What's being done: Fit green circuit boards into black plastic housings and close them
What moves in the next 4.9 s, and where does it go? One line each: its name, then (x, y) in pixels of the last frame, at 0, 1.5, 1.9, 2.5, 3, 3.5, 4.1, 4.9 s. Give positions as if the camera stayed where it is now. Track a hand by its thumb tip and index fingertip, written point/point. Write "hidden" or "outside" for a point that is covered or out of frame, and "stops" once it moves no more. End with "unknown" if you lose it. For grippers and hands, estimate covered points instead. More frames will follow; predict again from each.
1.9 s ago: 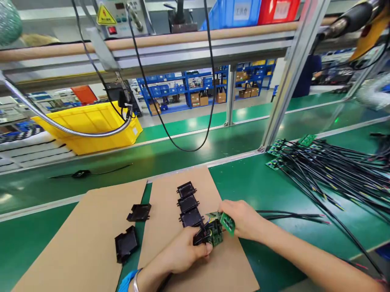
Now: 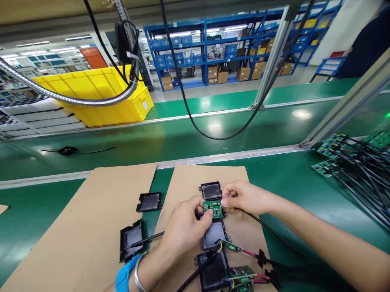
green circuit board with black cables: (213, 209) (201, 202) (202, 203) (207, 206) (204, 204) (208, 207) (211, 199) (204, 201)
black plastic housing: (213, 216) (204, 212) (204, 211) (206, 212) (203, 210) (208, 210) (209, 201) (207, 204)
left hand: (210, 210)/(204, 215) (201, 220)/(203, 203) (191, 212)/(194, 216) (193, 209)/(191, 222) (192, 213)/(192, 215) (195, 215)/(201, 215) (210, 224)/(214, 220) (205, 228)/(211, 225)
right hand: (224, 204)/(227, 206) (211, 209)/(212, 213) (212, 212)/(213, 211) (209, 210)/(212, 211) (209, 215)/(210, 219) (218, 211)/(212, 212) (218, 209)/(210, 202) (234, 206)/(224, 211)

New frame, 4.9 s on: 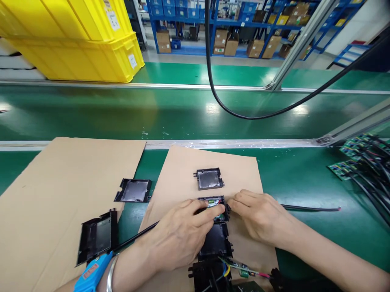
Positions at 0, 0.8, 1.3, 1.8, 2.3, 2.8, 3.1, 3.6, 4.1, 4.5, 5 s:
green circuit board with black cables: (214, 207) (220, 209) (223, 226) (213, 121) (172, 126) stops
green circuit board with black cables: (240, 268) (240, 268) (240, 268) (240, 268) (232, 250) (214, 242) (205, 239) (199, 239) (201, 241) (200, 239) (200, 237)
black plastic housing: (214, 208) (221, 211) (223, 226) (213, 121) (172, 126) stops
black plastic housing: (214, 241) (214, 241) (214, 241) (214, 241) (214, 241) (209, 248) (206, 253) (199, 249) (205, 247) (206, 245) (204, 243)
left hand: (205, 231)/(211, 226) (204, 237)/(226, 211) (168, 222)/(170, 223) (181, 130)/(183, 125) (233, 283)/(229, 269) (215, 246)/(204, 261) (203, 263)/(200, 237) (204, 264)/(203, 231) (193, 255)/(186, 259) (183, 248)/(192, 252) (184, 256)/(192, 242)
right hand: (244, 207)/(229, 210) (237, 207)/(228, 210) (264, 207)/(257, 204) (246, 131)/(241, 130) (250, 255)/(254, 269) (228, 241)/(214, 235) (221, 246)/(214, 242) (215, 244)/(214, 244) (214, 244)/(216, 248) (216, 242)/(218, 248) (215, 242)/(215, 245)

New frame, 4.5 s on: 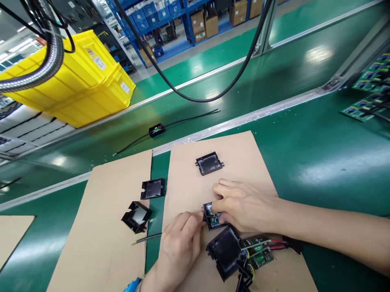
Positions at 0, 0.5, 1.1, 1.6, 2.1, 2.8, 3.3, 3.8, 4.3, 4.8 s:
green circuit board with black cables: (213, 215) (213, 214) (223, 221) (223, 218) (215, 210) (207, 210) (204, 205) (208, 204) (216, 207) (220, 213)
black plastic housing: (213, 217) (213, 216) (222, 224) (220, 223) (212, 211) (203, 210) (202, 208) (206, 203) (216, 208) (220, 213)
left hand: (196, 222)/(204, 224) (199, 228)/(205, 217) (190, 219)/(206, 219) (214, 234)/(229, 222) (209, 228)/(222, 223) (215, 228)/(220, 224) (215, 227)/(226, 216) (220, 227)/(233, 214) (211, 230)/(230, 210) (205, 225)/(219, 202)
right hand: (223, 213)/(226, 217) (223, 214)/(223, 216) (213, 222)/(203, 209) (251, 214)/(253, 210) (243, 201)/(250, 211) (244, 195)/(245, 212) (241, 207)/(238, 209) (238, 203)/(240, 214) (237, 203)/(234, 205) (241, 202)/(234, 200)

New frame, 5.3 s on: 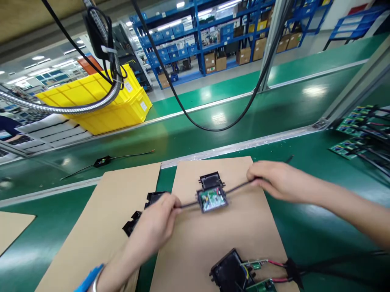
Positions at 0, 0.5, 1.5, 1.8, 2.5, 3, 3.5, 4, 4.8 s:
green circuit board with black cables: (212, 199) (165, 145) stops
green circuit board with black cables: (254, 265) (254, 265) (223, 231) (220, 226) (215, 217) (214, 217) (216, 218) (215, 219) (215, 222)
black plastic housing: (212, 199) (165, 145) stops
black plastic housing: (211, 180) (211, 180) (211, 180) (217, 211) (219, 218) (218, 219) (218, 220) stops
left hand: (177, 204)/(179, 208) (191, 155)/(190, 151) (214, 235)/(219, 227) (214, 223)/(213, 224) (217, 230)/(214, 208) (202, 221)/(201, 229) (195, 231)/(201, 230) (199, 221)/(204, 221) (198, 221)/(204, 228)
right hand: (254, 179)/(251, 182) (236, 148)/(230, 145) (241, 221)/(244, 228) (227, 223)/(215, 216) (224, 215)/(222, 216) (221, 215)/(222, 218) (221, 216)/(222, 217) (220, 218)/(221, 217) (211, 220)/(210, 209)

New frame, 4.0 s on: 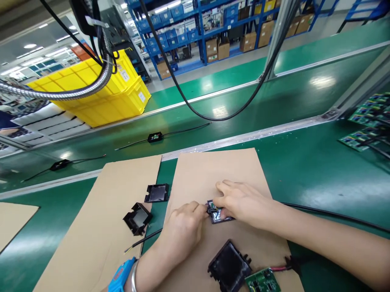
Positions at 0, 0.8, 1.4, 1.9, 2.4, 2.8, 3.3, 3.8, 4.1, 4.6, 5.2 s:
green circuit board with black cables: (216, 212) (214, 215) (224, 213) (218, 207) (213, 206) (216, 204) (216, 206) (223, 217) (229, 221) (211, 129) (167, 131)
black plastic housing: (218, 213) (216, 215) (225, 213) (219, 208) (215, 207) (217, 205) (217, 207) (222, 217) (228, 221) (210, 129) (167, 131)
left hand: (199, 213)/(205, 213) (199, 213)/(205, 220) (218, 233)/(229, 219) (215, 227)/(227, 219) (214, 227)/(224, 224) (212, 226)/(222, 224) (217, 230)/(231, 218) (201, 221)/(208, 205) (194, 224)/(192, 224) (190, 141)/(188, 137) (160, 204)/(163, 184)
right hand: (221, 211)/(222, 210) (212, 213)/(211, 202) (234, 228)/(225, 200) (238, 224)/(228, 198) (245, 205)/(239, 213) (244, 206)/(241, 213) (242, 205)/(236, 208) (249, 208)/(241, 200) (266, 200)/(267, 201) (249, 119)/(245, 119) outside/(243, 264)

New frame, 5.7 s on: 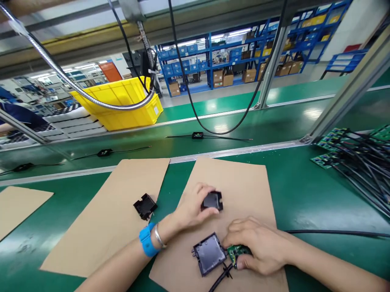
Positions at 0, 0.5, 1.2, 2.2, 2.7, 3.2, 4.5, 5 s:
green circuit board with black cables: (239, 254) (239, 237) hidden (219, 214) stops
black plastic housing: (212, 201) (219, 209) (213, 206) (219, 218) stops
left hand: (211, 204)/(208, 185) (220, 218)/(216, 196) (215, 209)/(219, 211) (209, 223)/(217, 207) (212, 224)/(217, 208) (212, 224)/(218, 208) (199, 216)/(207, 213) (200, 216)/(210, 211)
right hand: (241, 270)/(228, 251) (245, 236)/(242, 233) (226, 215)/(218, 209) (222, 210)/(221, 213) (222, 212)/(222, 213) (223, 216)/(221, 212) (222, 212)/(221, 212) (223, 209)/(220, 212)

